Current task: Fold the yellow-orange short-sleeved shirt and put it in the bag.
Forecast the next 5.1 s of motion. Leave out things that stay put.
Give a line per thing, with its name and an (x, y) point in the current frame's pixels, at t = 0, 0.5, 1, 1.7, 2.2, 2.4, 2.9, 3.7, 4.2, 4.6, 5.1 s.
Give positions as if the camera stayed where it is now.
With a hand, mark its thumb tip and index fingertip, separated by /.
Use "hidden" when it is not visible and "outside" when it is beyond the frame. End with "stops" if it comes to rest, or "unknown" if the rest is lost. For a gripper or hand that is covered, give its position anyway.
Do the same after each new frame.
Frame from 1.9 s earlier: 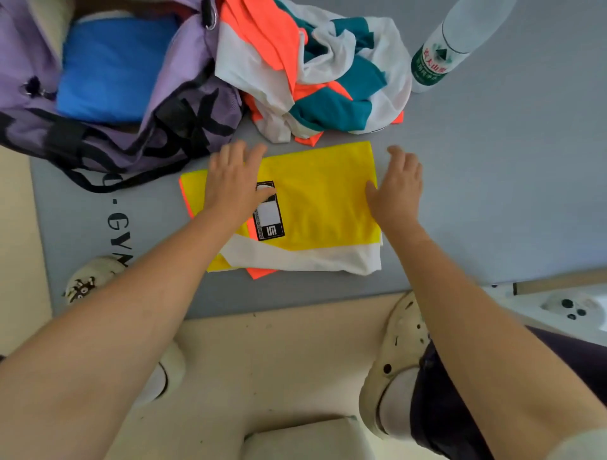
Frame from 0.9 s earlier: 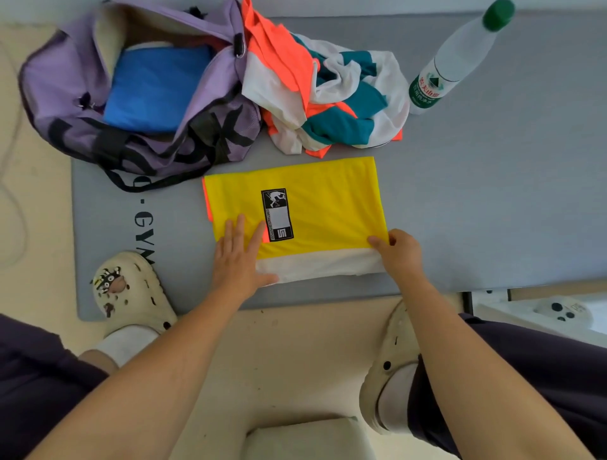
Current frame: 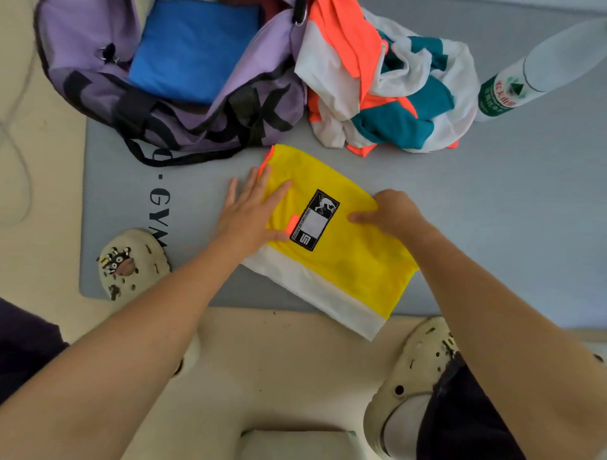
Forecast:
yellow shirt with white and orange trim: (327, 239) (315, 250) (318, 252) (315, 232) (322, 232) (322, 227) (322, 205) (330, 234) (321, 223) (328, 223) (217, 68)
left hand: (287, 236)/(286, 179) (274, 238)/(240, 214) (302, 258)/(282, 278) (305, 238)/(297, 231) (294, 239)/(299, 228) (295, 231)/(295, 221) (289, 201)/(286, 175) (284, 209)/(285, 208) (295, 217)/(283, 215) (290, 214)/(291, 205) outside
right hand: (348, 215)/(372, 214) (355, 253)/(374, 266) (364, 260)/(378, 270) (367, 242)/(374, 240) (378, 242)/(365, 230) (378, 235)/(375, 227) (382, 220)/(384, 185) (400, 201)/(389, 202) (370, 213)/(373, 216) (378, 200)/(369, 201) outside

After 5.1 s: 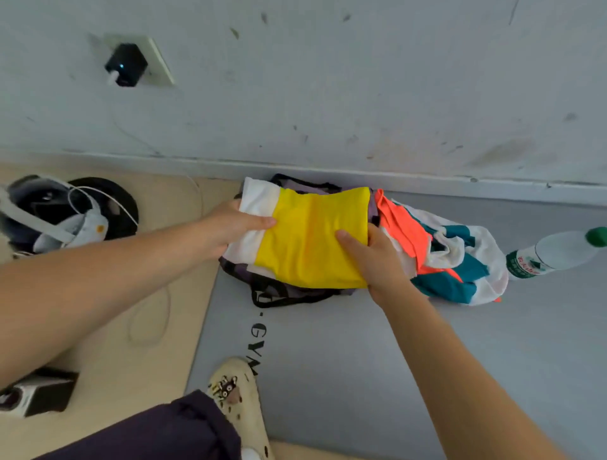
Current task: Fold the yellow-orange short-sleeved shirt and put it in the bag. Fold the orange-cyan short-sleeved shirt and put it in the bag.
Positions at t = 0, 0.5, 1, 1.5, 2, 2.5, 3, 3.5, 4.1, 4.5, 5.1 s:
yellow shirt with white and orange trim: (303, 235) (284, 212) (275, 224) (291, 296) stops
orange-cyan zip-collar shirt: (408, 237) (408, 237) (408, 237) (408, 237) (417, 241) outside outside (516, 452) outside outside outside
left hand: (279, 221)/(268, 211) (289, 225)/(288, 216) (270, 229)/(252, 212) (264, 227)/(244, 214) (363, 230)/(356, 232) unknown
right hand: (340, 229)/(344, 226) (336, 213)/(335, 217) (323, 230)/(339, 231) (358, 228)/(369, 225) (436, 225)/(440, 239) unknown

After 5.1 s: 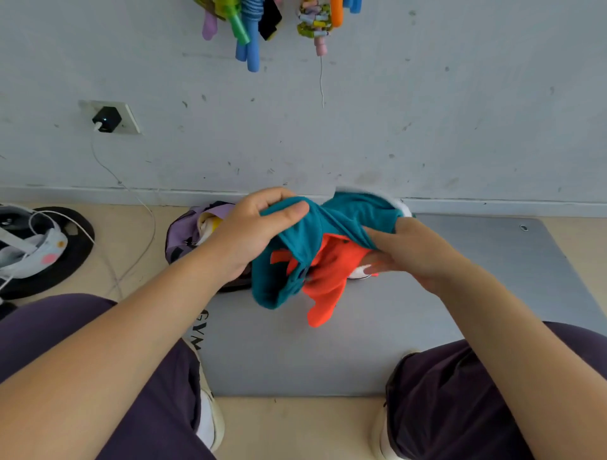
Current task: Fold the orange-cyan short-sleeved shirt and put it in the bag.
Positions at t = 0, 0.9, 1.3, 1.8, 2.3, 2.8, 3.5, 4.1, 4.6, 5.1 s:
orange-cyan zip-collar shirt: (322, 251) (317, 307) (336, 284) (333, 276) (304, 266) (315, 274) (320, 275) (316, 283) (322, 276) (325, 275)
left hand: (308, 208)/(309, 214) (317, 229)/(321, 223) (309, 247)/(305, 242) (273, 210)/(285, 210) (246, 170)/(262, 176) (242, 182)/(241, 195) (261, 178)/(255, 196) (290, 221)/(251, 230) (258, 196)/(262, 214) (255, 216)/(260, 220)
right hand: (358, 230)/(350, 239) (331, 266)/(326, 265) (382, 206)/(364, 208) (384, 212)/(388, 220) (373, 249)/(347, 235) (361, 228)/(360, 244) (397, 191)/(390, 205) (374, 228)/(375, 235) (386, 227)/(374, 240) (405, 226)/(383, 234)

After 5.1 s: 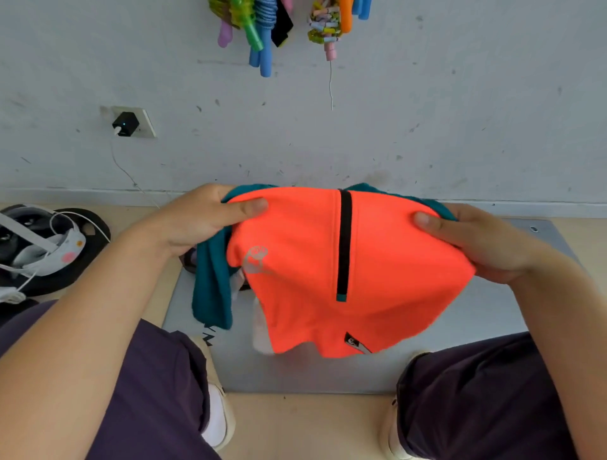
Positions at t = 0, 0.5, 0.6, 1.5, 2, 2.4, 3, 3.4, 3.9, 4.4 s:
orange-cyan zip-collar shirt: (337, 266) (327, 279) (338, 269) (341, 321) (315, 356) (312, 352) (313, 358) (313, 356) (311, 353) (306, 331)
left hand: (270, 210)/(275, 215) (267, 218)/(256, 224) (267, 197)/(258, 215) (234, 231)/(234, 228) (270, 300)/(247, 299) (254, 287)/(248, 274) (253, 323)/(244, 332) (259, 330)/(255, 335) (237, 315)/(238, 326) (232, 293)/(229, 295)
right hand: (413, 219)/(391, 229) (425, 226)/(416, 239) (423, 214)/(403, 222) (468, 262)/(446, 254) (359, 300)/(369, 298) (364, 275)/(372, 264) (369, 320)/(379, 326) (369, 318)/(371, 330) (380, 313)/(384, 331) (383, 294)/(380, 298)

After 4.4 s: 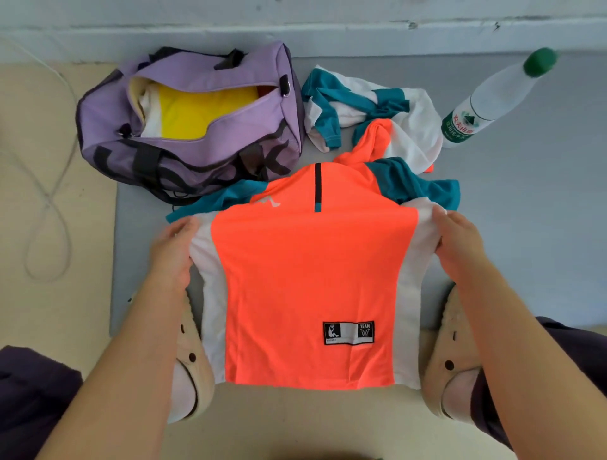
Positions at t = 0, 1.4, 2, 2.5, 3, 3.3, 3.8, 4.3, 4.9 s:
left hand: (195, 220)/(194, 221) (210, 232)/(214, 219) (234, 234)/(234, 216) (193, 196)/(189, 196) (195, 214)/(191, 218) (209, 228)/(205, 232) (277, 231)/(270, 220) (266, 236)/(259, 229) (259, 251)/(246, 251)
right hand: (433, 210)/(428, 217) (422, 213)/(423, 200) (411, 215)/(408, 203) (453, 190)/(451, 185) (450, 218)/(447, 218) (434, 225)/(432, 226) (356, 236)/(361, 217) (369, 236)/(381, 228) (388, 250)/(395, 249)

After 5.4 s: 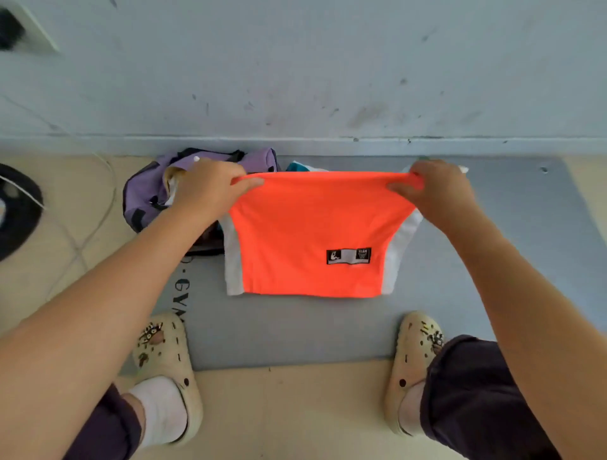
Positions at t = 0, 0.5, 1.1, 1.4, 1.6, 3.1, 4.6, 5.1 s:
orange-cyan zip-collar shirt: (318, 232) (342, 229) (319, 288) (317, 286) (317, 283) (285, 311) (305, 311) (302, 306)
left hand: (260, 180)/(233, 194) (293, 261)/(270, 265) (260, 281)/(238, 276) (273, 279)/(259, 285) (273, 285)/(259, 287) (191, 276)/(182, 264) (273, 280)/(262, 280) (263, 274)/(255, 283)
right hand: (393, 186)/(414, 190) (396, 260)/(412, 265) (348, 289)/(354, 276) (317, 296)/(327, 256) (314, 298)/(327, 256) (286, 318)/(288, 271) (334, 282)/(345, 279) (332, 265)/(339, 272)

